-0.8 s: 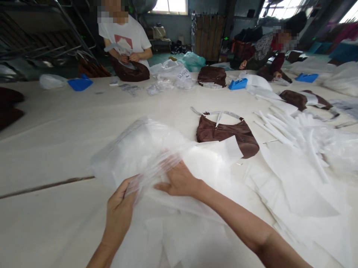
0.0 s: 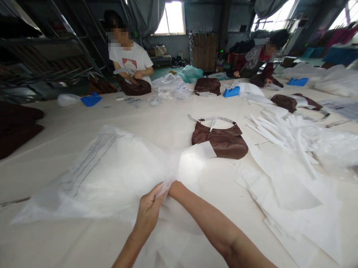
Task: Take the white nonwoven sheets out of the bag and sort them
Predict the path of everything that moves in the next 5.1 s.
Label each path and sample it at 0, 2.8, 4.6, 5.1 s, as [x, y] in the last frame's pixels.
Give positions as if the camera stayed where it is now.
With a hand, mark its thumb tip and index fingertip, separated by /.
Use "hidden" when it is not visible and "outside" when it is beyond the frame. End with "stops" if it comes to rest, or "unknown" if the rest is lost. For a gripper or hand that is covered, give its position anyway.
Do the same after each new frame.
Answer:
clear plastic bag of white sheets: [103, 177] [140, 218] stops
stack of white nonwoven sheets: [286, 197] [278, 180] outside [296, 199]
left hand: [162, 186]/[164, 180] [266, 168]/[252, 164] [344, 200]/[335, 185] [266, 190]/[259, 180]

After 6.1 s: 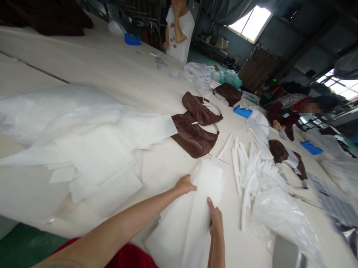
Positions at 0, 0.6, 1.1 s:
stack of white nonwoven sheets: [190, 212] [200, 209] [203, 205]
left hand: [198, 187]/[193, 180] [188, 187]/[186, 176] [188, 171]/[188, 171]
right hand: [208, 197]/[208, 201] [218, 210]/[218, 205] [237, 228]/[236, 220]

